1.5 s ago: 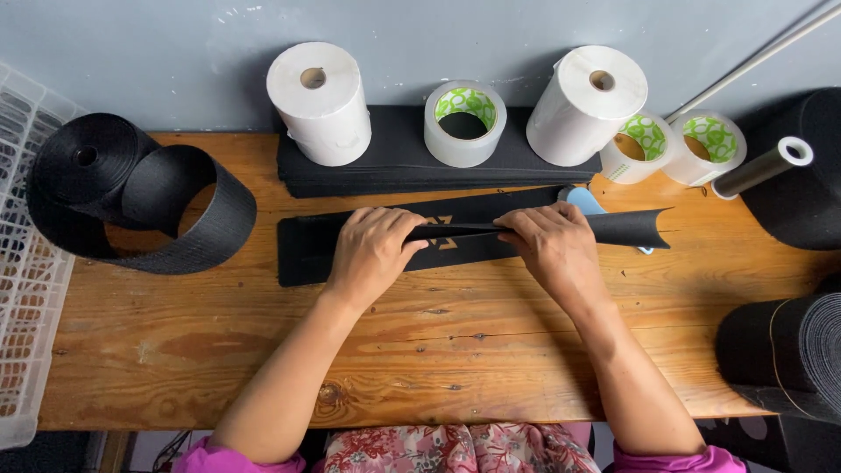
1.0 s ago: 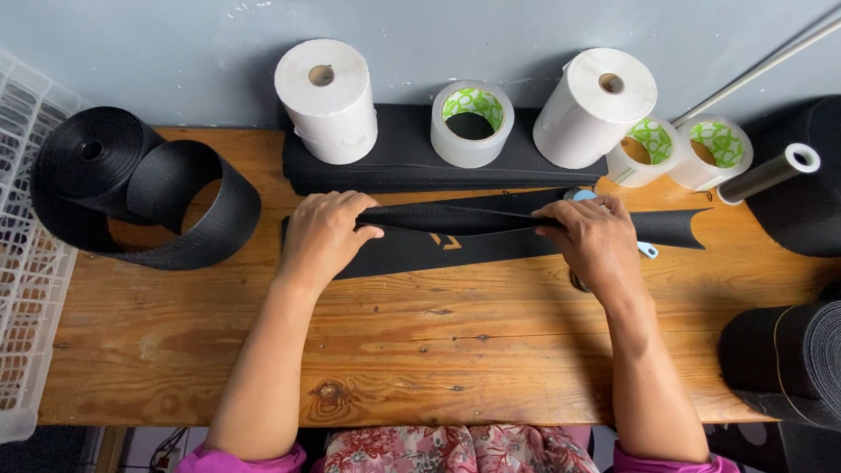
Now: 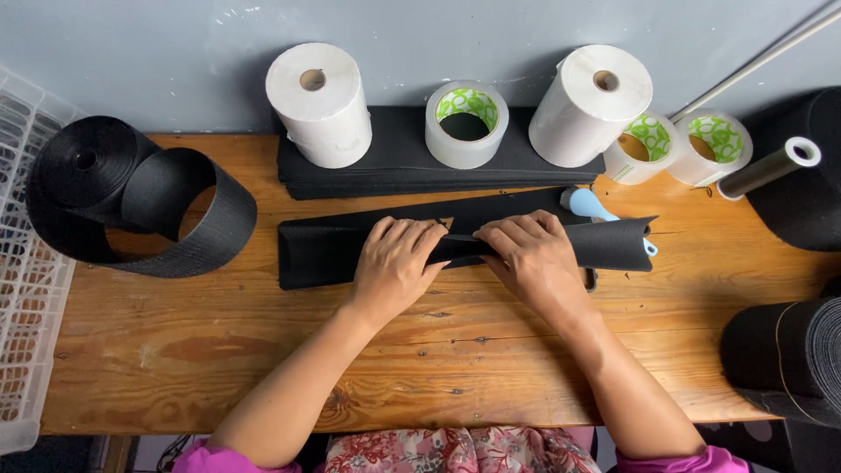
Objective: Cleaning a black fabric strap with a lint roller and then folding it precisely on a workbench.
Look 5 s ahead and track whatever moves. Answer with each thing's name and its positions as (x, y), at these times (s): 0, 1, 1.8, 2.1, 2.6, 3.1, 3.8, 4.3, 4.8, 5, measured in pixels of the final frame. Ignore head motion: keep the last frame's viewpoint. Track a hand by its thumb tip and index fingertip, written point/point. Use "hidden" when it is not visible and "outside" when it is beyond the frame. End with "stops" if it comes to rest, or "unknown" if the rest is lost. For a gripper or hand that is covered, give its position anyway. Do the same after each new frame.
plain black fabric strap: (470, 246) (416, 223) (441, 241) (462, 249) (499, 231) (500, 229) (468, 251) (449, 242) (423, 228) (425, 228)
left hand: (443, 261)/(445, 229) (401, 233)/(401, 216) (428, 253)/(429, 225) (445, 259)/(447, 235) (396, 243)/(401, 219) (362, 234)/(367, 220) (435, 264)/(441, 238) (424, 249)/(428, 232) (404, 240)/(406, 220) (406, 241)/(403, 220)
right hand: (484, 254)/(482, 237) (593, 233)/(588, 214) (493, 269)/(517, 186) (477, 258)/(477, 235) (519, 232)/(525, 224) (528, 229)/(537, 224) (469, 269)/(466, 235) (507, 253)/(510, 226) (585, 231)/(586, 215) (591, 229)/(594, 224)

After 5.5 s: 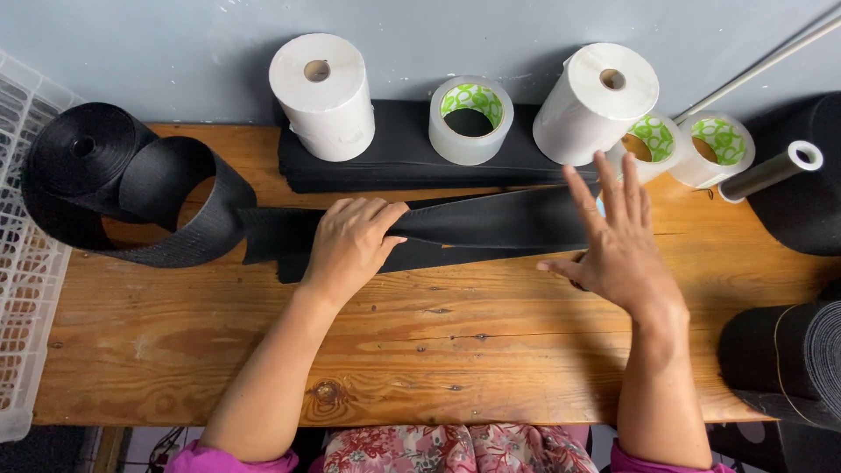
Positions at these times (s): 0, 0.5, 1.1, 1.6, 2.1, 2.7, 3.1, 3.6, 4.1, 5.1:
plain black fabric strap: (418, 226) (421, 231) (427, 228) (411, 218) (428, 232) (487, 250) (514, 233) (551, 224) (487, 248) (434, 244)
left hand: (401, 238)/(403, 208) (402, 241)/(415, 213) (406, 239)/(414, 218) (387, 229)/(391, 208) (404, 243)/(411, 222) (428, 256)/(434, 236) (394, 241)/(398, 222) (333, 217)/(339, 217) (453, 286)/(455, 210) (429, 245)/(428, 235)
right hand: (541, 269)/(567, 169) (529, 251)/(525, 210) (527, 238)/(534, 224) (581, 225)/(585, 220) (511, 270)/(518, 182) (480, 249)/(478, 243) (512, 231)/(517, 227) (550, 225)/(553, 219) (484, 256)/(486, 240) (476, 256)/(483, 234)

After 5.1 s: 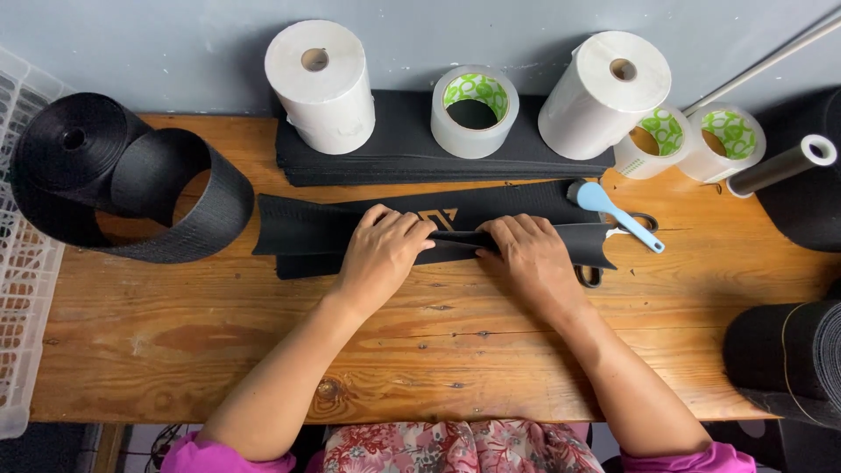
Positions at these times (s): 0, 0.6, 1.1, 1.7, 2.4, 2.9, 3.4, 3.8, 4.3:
plain black fabric strap: (436, 239) (409, 225) (405, 221) (416, 224) (493, 240) (513, 223) (540, 226) (479, 234) (444, 235)
left hand: (431, 241)/(430, 230) (405, 223)/(404, 220) (394, 219)/(392, 216) (411, 225)/(412, 218) (419, 249)/(424, 225) (373, 236)/(374, 218) (329, 204)/(325, 200) (443, 272)/(454, 202) (426, 250)/(430, 222)
right hand: (479, 251)/(487, 229) (536, 236)/(543, 219) (583, 234)/(587, 225) (535, 217)/(545, 190) (492, 243)/(496, 229) (532, 228)/(538, 215) (544, 226)/(552, 212) (489, 250)/(492, 221) (485, 255)/(485, 215)

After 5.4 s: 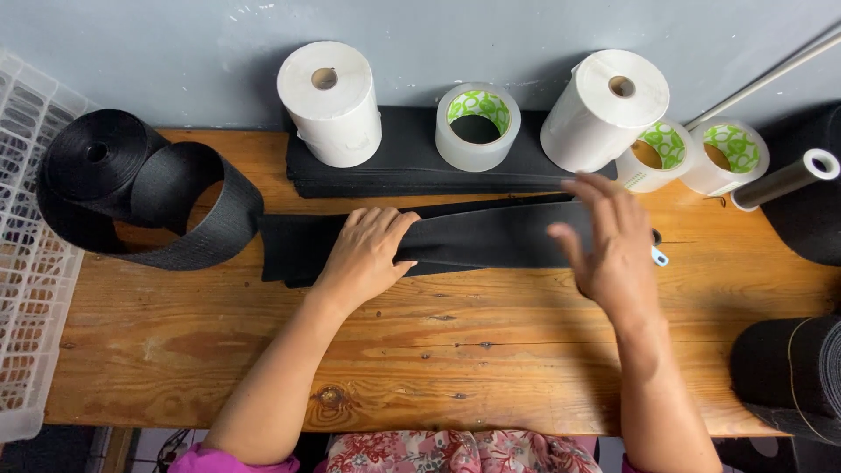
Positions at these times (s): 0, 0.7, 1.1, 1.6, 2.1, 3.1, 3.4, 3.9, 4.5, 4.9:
plain black fabric strap: (431, 243) (490, 244) (491, 239) (501, 233) (451, 252) (403, 238) (415, 243) (452, 240) (469, 248) (470, 249)
left hand: (406, 263)/(416, 218) (405, 259)/(408, 228) (374, 250)/(372, 229) (332, 226)/(331, 211) (446, 280)/(454, 217) (397, 252)/(399, 225) (404, 260)/(413, 225) (418, 263)/(425, 216) (415, 270)/(427, 221) (415, 272)/(434, 218)
right hand: (548, 226)/(565, 182) (507, 252)/(511, 235) (514, 247)/(519, 236) (528, 241)/(532, 228) (471, 265)/(473, 242) (608, 238)/(605, 240) (540, 230)/(551, 212) (514, 253)/(515, 216) (469, 284)/(469, 241) (463, 290)/(459, 238)

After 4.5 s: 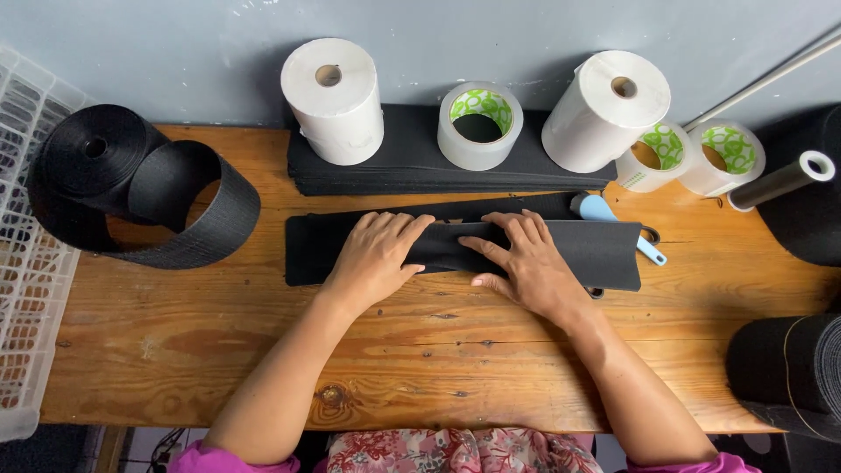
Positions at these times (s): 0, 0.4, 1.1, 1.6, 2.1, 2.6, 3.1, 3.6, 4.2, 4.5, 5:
plain black fabric strap: (470, 247) (471, 247) (478, 239) (511, 246) (521, 240) (506, 245) (444, 248) (411, 236) (410, 229) (411, 227) (417, 237)
left hand: (417, 268)/(429, 219) (416, 270)/(436, 216) (416, 253)/(420, 222) (426, 263)/(435, 227) (360, 232)/(362, 228) (448, 279)/(447, 199) (419, 260)/(421, 237) (388, 249)/(386, 233) (382, 246)/(382, 223) (376, 245)/(381, 219) (390, 267)/(399, 213)
right hand: (470, 282)/(471, 240) (464, 288)/(460, 237) (536, 254)/(541, 230) (511, 258)/(509, 234) (534, 249)/(535, 228) (506, 263)/(504, 233) (496, 265)/(496, 232) (531, 247)/(536, 224) (571, 235)/(575, 226) (583, 234)/(580, 219) (572, 221)/(567, 203)

